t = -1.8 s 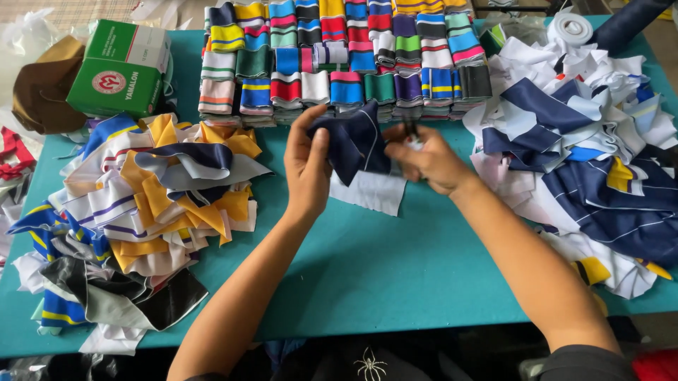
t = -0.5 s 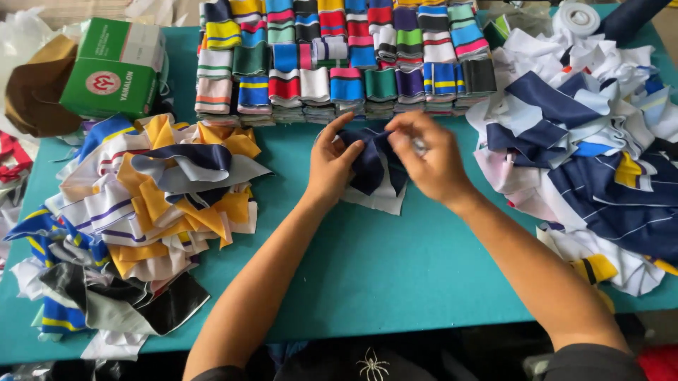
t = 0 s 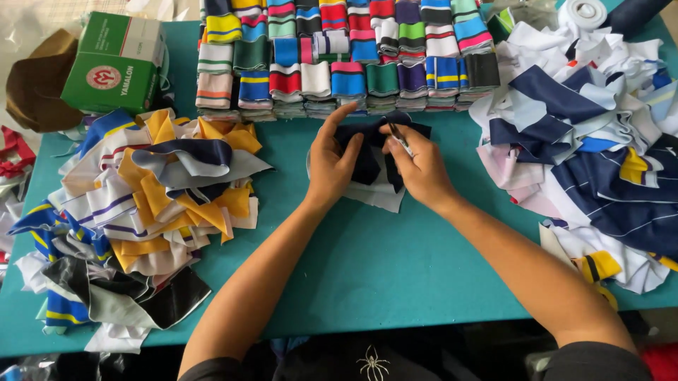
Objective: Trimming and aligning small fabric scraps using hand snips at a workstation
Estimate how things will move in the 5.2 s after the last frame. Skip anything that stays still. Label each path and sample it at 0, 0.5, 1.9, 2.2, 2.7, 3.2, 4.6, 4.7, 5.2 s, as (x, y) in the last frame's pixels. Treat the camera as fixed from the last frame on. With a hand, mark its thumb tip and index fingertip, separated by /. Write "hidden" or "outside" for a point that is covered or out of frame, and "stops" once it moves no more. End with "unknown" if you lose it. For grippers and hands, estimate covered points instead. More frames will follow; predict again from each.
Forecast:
navy fabric scrap with white pinstripes and pale blue reverse: (371, 157) (363, 137) (370, 140) (370, 141) (371, 141) (374, 144) (371, 143) (369, 142) (370, 151)
small hand snips with dark blades and white handle: (402, 142) (387, 161) (397, 169) (397, 170) (398, 170) (396, 161) (400, 160) (408, 153) (409, 145)
left hand: (358, 134)/(352, 102) (348, 132)/(325, 87) (376, 148)/(355, 92) (377, 149)/(356, 94) (381, 153)/(361, 97) (383, 155)/(365, 96) (379, 155)/(357, 92) (373, 151)/(349, 90) (383, 150)/(372, 113)
right hand: (393, 138)/(382, 131) (385, 145)/(372, 153) (390, 132)/(397, 164) (390, 131)/(399, 164) (391, 133)/(391, 162) (391, 130)/(394, 159) (394, 131)/(395, 158) (406, 126)/(397, 138) (381, 141)/(391, 143)

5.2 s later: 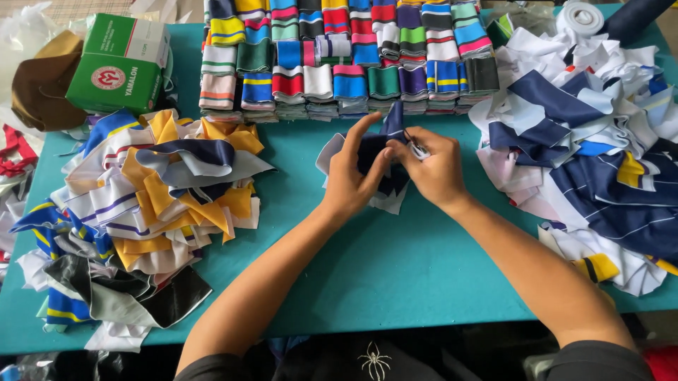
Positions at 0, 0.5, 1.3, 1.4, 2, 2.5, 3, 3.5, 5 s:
navy fabric scrap with white pinstripes and pale blue reverse: (376, 153) (390, 140) (363, 146) (371, 143) (379, 147) (373, 144) (367, 149) (378, 147) (371, 150)
small hand snips with dark blades and white handle: (415, 148) (429, 134) (415, 145) (414, 147) (431, 144) (427, 140) (424, 143) (440, 132) (409, 145)
left hand: (390, 152)/(380, 116) (360, 127)/(386, 139) (353, 139)/(355, 139) (383, 158)/(362, 163) (385, 153)/(388, 154) (349, 119)/(362, 135) (348, 122)/(353, 127) (359, 141)/(338, 136) (378, 157)/(364, 105)
right hand: (387, 143)/(397, 146) (402, 139)/(406, 142) (389, 158)/(389, 145) (389, 165)/(390, 154) (434, 123)/(404, 132) (405, 151)/(411, 148) (401, 155)/(407, 151) (419, 147)/(421, 135) (387, 156)/(385, 140)

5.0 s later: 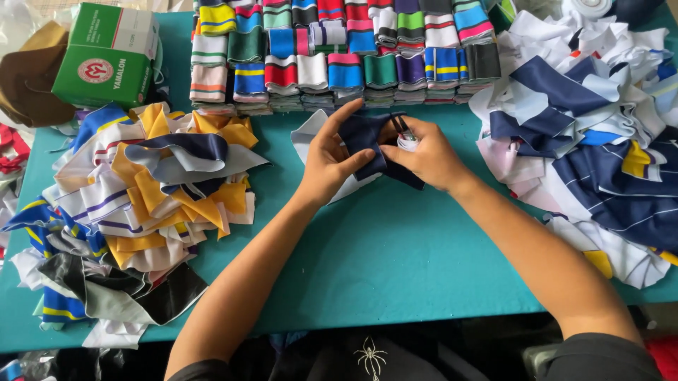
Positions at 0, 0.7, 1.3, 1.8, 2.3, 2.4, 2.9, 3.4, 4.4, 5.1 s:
navy fabric scrap with white pinstripes and pale blue reverse: (366, 143) (367, 143) (357, 136) (373, 124) (374, 125) (374, 125) (374, 126) (377, 128) (382, 136) (385, 137)
small hand snips with dark blades and white handle: (405, 137) (396, 151) (387, 165) (401, 163) (402, 164) (403, 164) (403, 165) (406, 167) (408, 164) (410, 162)
left hand: (373, 151)/(356, 96) (364, 143)/(341, 87) (364, 144)/(348, 84) (385, 141)/(368, 75) (387, 143)/(373, 77) (386, 143)/(371, 75) (386, 143)/(373, 77) (390, 146)/(377, 78) (395, 154)/(385, 84) (401, 163)/(394, 87)
right hand: (382, 148)/(380, 132) (420, 105)/(416, 99) (386, 133)/(376, 165) (407, 127)/(397, 155) (405, 123)/(402, 154) (406, 126)/(403, 157) (405, 129)/(402, 162) (405, 126)/(402, 160) (408, 122)/(407, 155) (406, 121)/(411, 159)

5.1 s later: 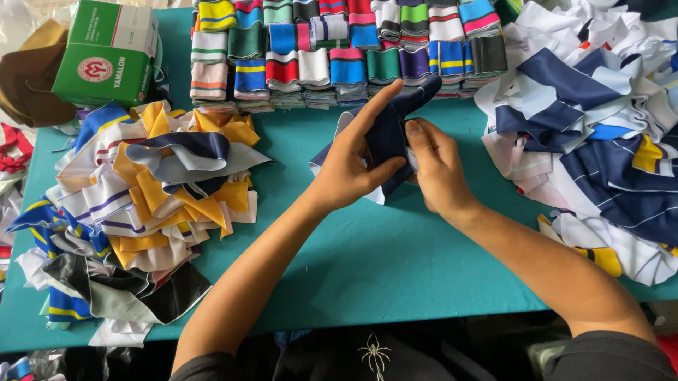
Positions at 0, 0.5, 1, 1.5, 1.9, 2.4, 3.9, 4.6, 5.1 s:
navy fabric scrap with white pinstripes and pale blue reverse: (386, 132) (387, 133) (368, 132) (359, 98) (359, 155) (364, 150) (392, 133) (365, 149) (369, 155)
small hand snips with dark blades and white handle: (411, 158) (412, 157) (430, 128) (472, 99) (414, 135) (406, 136) (450, 139) (415, 145) (420, 152)
left hand: (402, 159)/(394, 80) (404, 164)/(395, 81) (374, 123)/(362, 72) (297, 96)/(280, 55) (336, 148)/(343, 114) (339, 136)/(319, 96) (362, 157)/(340, 138) (339, 141)/(349, 150) (341, 125)/(343, 142)
right hand: (407, 115)/(412, 154) (410, 115)/(415, 156) (395, 127)/(408, 112) (458, 100)/(458, 89) (392, 142)/(399, 123) (384, 144)/(388, 123) (421, 138)/(428, 146) (384, 163)/(391, 155) (394, 178)/(402, 167)

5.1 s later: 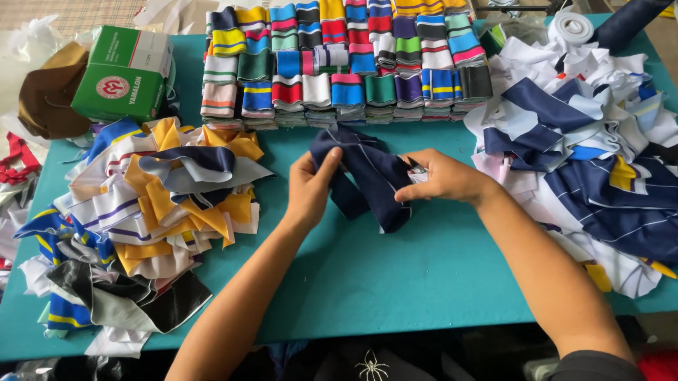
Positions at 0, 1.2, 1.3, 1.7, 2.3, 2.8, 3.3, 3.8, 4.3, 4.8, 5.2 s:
navy fabric scrap with white pinstripes and pale blue reverse: (369, 175) (356, 153) (357, 152) (362, 153) (366, 152) (365, 153) (367, 154) (367, 153) (372, 158) stops
small hand snips with dark blades and white handle: (416, 173) (397, 181) (391, 184) (387, 189) (387, 191) (386, 192) (389, 192) (390, 192) stops
left hand: (343, 146)/(344, 162) (345, 161)/(291, 104) (347, 163)/(292, 103) (357, 167)/(303, 106) (367, 176)/(315, 113) (370, 180)/(322, 114) (374, 185)/(329, 116) (377, 188)/(335, 116) (383, 190)/(342, 116) (383, 191)/(344, 118) (387, 197)/(351, 123)
right hand: (392, 196)/(400, 186) (394, 160)/(380, 165) (388, 163)/(373, 173) (384, 169)/(366, 173) (384, 167)/(372, 180) (383, 167)/(372, 178) (384, 165)/(376, 180) (385, 165)/(378, 181) (392, 165)/(380, 173) (389, 165)/(381, 177) (390, 163)/(385, 179)

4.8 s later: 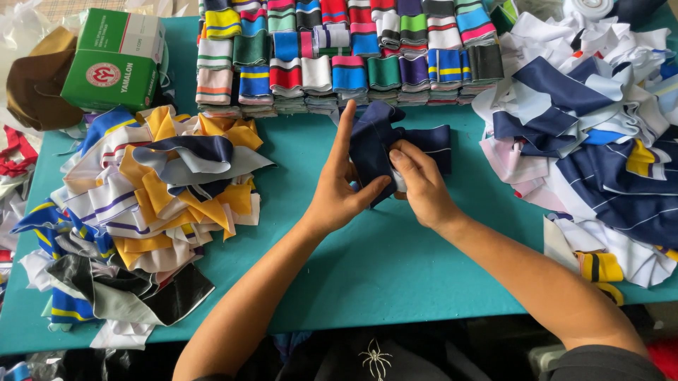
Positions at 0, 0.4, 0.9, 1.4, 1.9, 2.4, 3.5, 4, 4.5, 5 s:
navy fabric scrap with white pinstripes and pale blue reverse: (376, 145) (381, 147) (383, 148) (383, 147) (370, 155) (399, 150) (385, 156) (380, 155) (369, 138) (377, 133)
small hand snips with dark blades and white handle: (398, 178) (401, 177) (403, 177) (403, 177) (423, 141) (510, 104) (437, 115) (415, 137) (393, 161) (392, 155)
left hand: (388, 178)/(347, 102) (392, 184)/(354, 106) (393, 185)/(358, 109) (394, 187)/(361, 109) (332, 134)/(337, 111) (339, 138)/(332, 104) (344, 153)/(325, 110) (368, 148)/(340, 88) stops
right hand: (394, 151)/(386, 163) (395, 149)/(390, 166) (397, 156)/(384, 141) (401, 155)/(389, 148) (410, 155)/(416, 133) (498, 110)/(503, 96) (411, 117)/(414, 109) (396, 137)/(382, 135) (394, 147)/(381, 142) (393, 140)/(392, 167)

